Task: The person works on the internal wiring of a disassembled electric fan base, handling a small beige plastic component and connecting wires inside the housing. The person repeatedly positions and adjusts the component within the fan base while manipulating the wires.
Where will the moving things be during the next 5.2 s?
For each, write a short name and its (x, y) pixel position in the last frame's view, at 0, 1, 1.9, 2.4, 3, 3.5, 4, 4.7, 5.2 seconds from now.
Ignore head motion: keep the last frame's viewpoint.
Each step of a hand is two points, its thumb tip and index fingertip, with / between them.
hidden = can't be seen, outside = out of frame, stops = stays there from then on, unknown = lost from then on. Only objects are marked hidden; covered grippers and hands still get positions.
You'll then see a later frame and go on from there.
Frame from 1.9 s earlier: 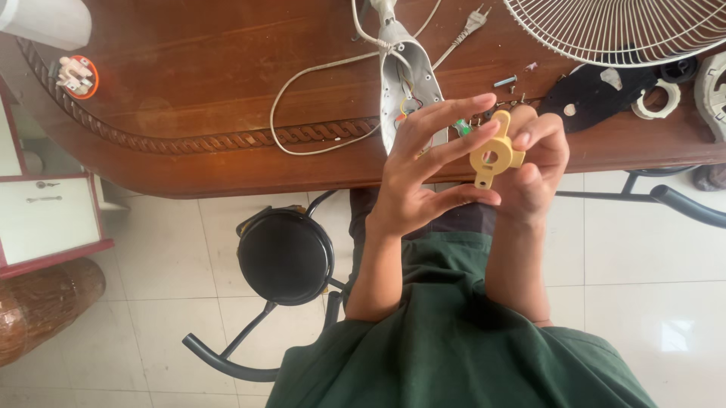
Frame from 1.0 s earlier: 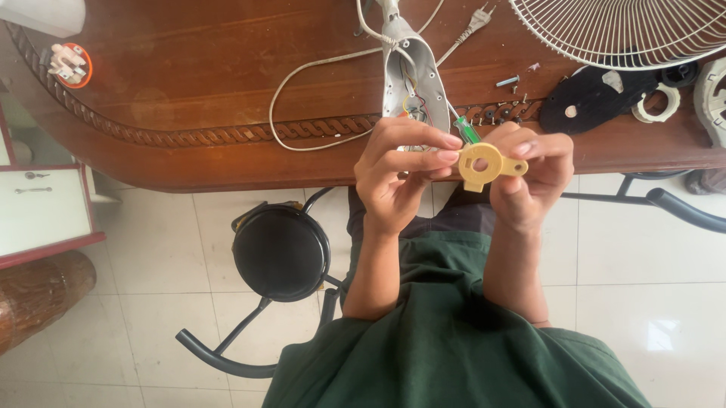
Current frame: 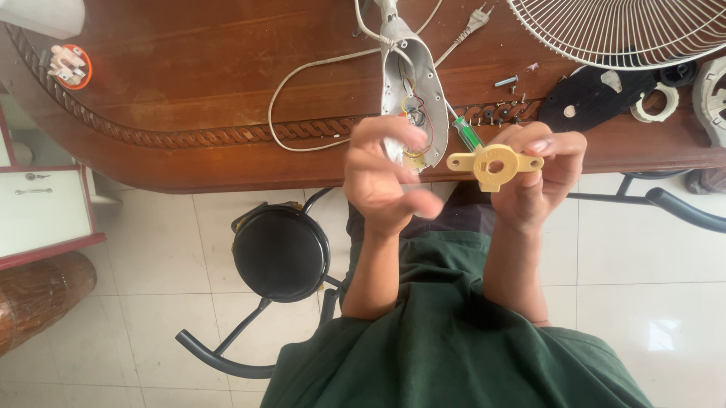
beige plastic bracket: (495, 165) (466, 185) (452, 172) (479, 141) (487, 164) (516, 304) (490, 242) (516, 132) (488, 141)
left hand: (431, 212)/(403, 173) (299, 155)/(369, 61) (300, 161)/(362, 67) (456, 153)/(456, 128) (482, 190)/(467, 159) (495, 325)/(492, 287) (491, 284)/(470, 220) (392, 123)/(386, 137) (358, 133)/(372, 132)
right hand: (531, 179)/(536, 149) (498, 158)/(492, 148) (476, 158)/(487, 148) (509, 134)/(520, 130) (521, 167)/(528, 143) (548, 325)/(577, 301) (527, 243)/(539, 219) (550, 131)/(551, 126) (506, 139)/(511, 136)

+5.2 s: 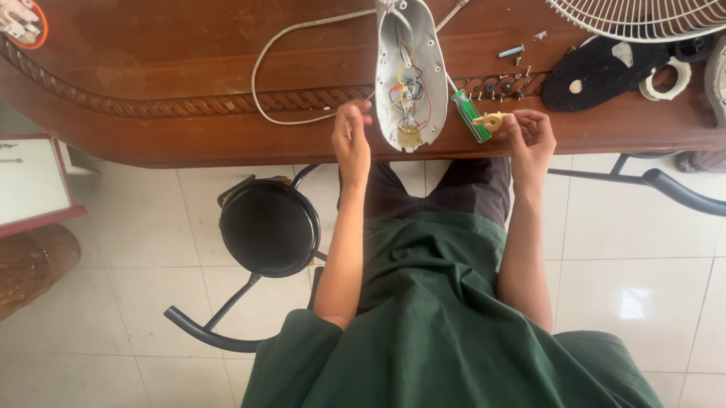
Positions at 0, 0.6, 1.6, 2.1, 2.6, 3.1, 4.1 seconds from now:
white fan base housing with wiring: (411, 74) (401, 83) (387, 88) (390, 85) stops
left hand: (353, 111)/(368, 109) (391, 127)/(375, 109) (406, 127)/(382, 105) (410, 127)/(386, 99) (407, 124)/(387, 100) (408, 125)/(387, 100) (408, 125)/(392, 106)
right hand: (510, 119)/(515, 116) (519, 116)/(525, 112) (408, 119)/(413, 100) (421, 119)/(425, 100) (422, 123)/(423, 104) stops

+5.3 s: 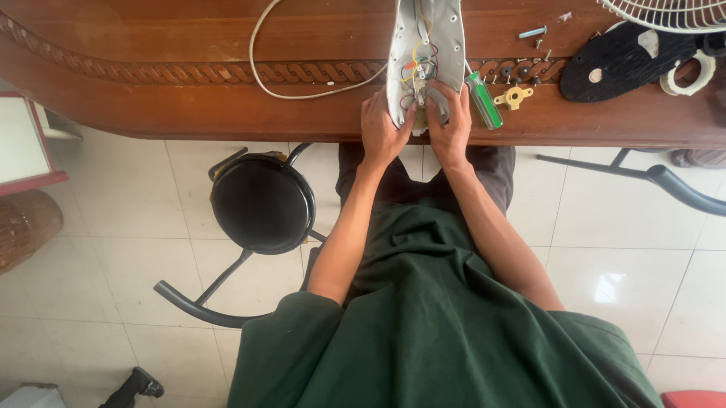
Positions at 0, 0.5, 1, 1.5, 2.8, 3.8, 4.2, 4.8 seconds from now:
left hand: (415, 104)/(403, 87) (416, 104)/(403, 87) (416, 104)/(403, 86) (419, 105)/(402, 85) (417, 94)/(404, 75) (411, 88)/(404, 73) (418, 98)/(404, 73) (411, 94)/(404, 79)

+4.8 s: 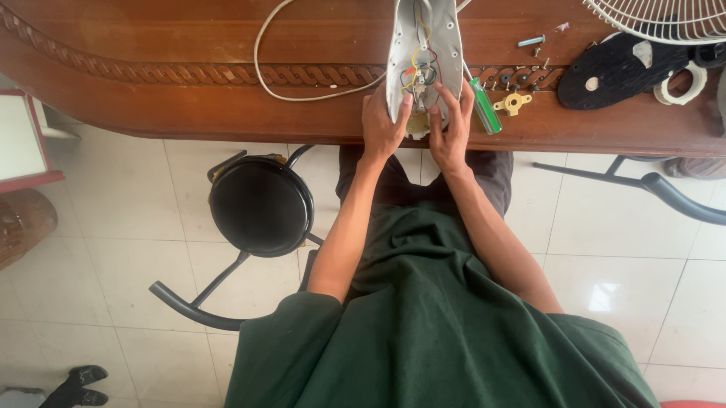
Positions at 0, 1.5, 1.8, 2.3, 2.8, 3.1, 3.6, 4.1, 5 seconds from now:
right hand: (434, 105)/(437, 84) (416, 63)/(459, 13) (416, 61)/(456, 16) (428, 55)/(458, 23) (423, 74)/(452, 23) (425, 74)/(451, 23) (424, 67)/(453, 28) (429, 63)/(459, 30) (436, 110)/(466, 67)

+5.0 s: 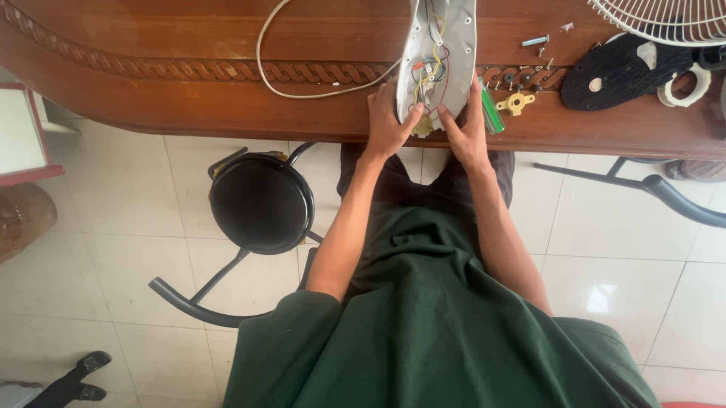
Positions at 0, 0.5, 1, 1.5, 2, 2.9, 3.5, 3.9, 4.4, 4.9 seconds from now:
left hand: (422, 105)/(410, 77) (423, 116)/(410, 76) (421, 108)/(408, 77) (421, 106)/(408, 78) (420, 107)/(410, 80) (421, 106)/(410, 81) (425, 105)/(411, 78) (431, 109)/(412, 77) (430, 108)/(413, 78) (436, 115)/(415, 80)
right hand: (439, 109)/(469, 67) (434, 103)/(457, 76) (447, 97)/(451, 84) (440, 115)/(471, 82) (432, 122)/(434, 105) (433, 118)/(437, 110) (440, 121)/(442, 114) (449, 121)/(452, 115) (452, 119)/(463, 112) (452, 121)/(462, 113)

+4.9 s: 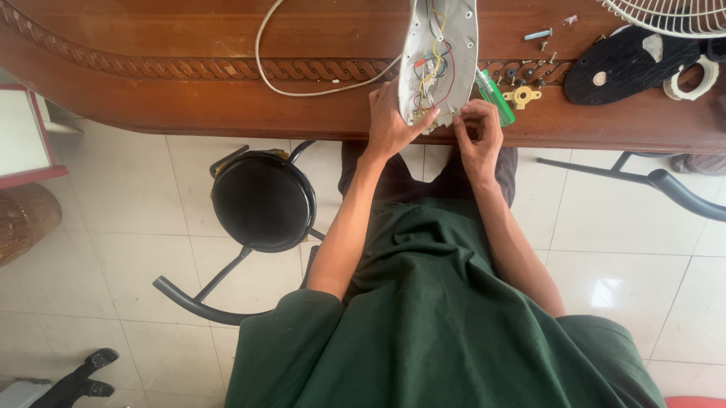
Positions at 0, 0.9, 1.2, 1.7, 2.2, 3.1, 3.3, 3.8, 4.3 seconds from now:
left hand: (438, 113)/(418, 76) (429, 103)/(414, 74) (428, 101)/(414, 75) (430, 105)/(415, 76) (435, 108)/(417, 75) (432, 103)/(417, 74) (430, 99)/(415, 73) (429, 89)/(417, 76) (424, 89)/(415, 73)

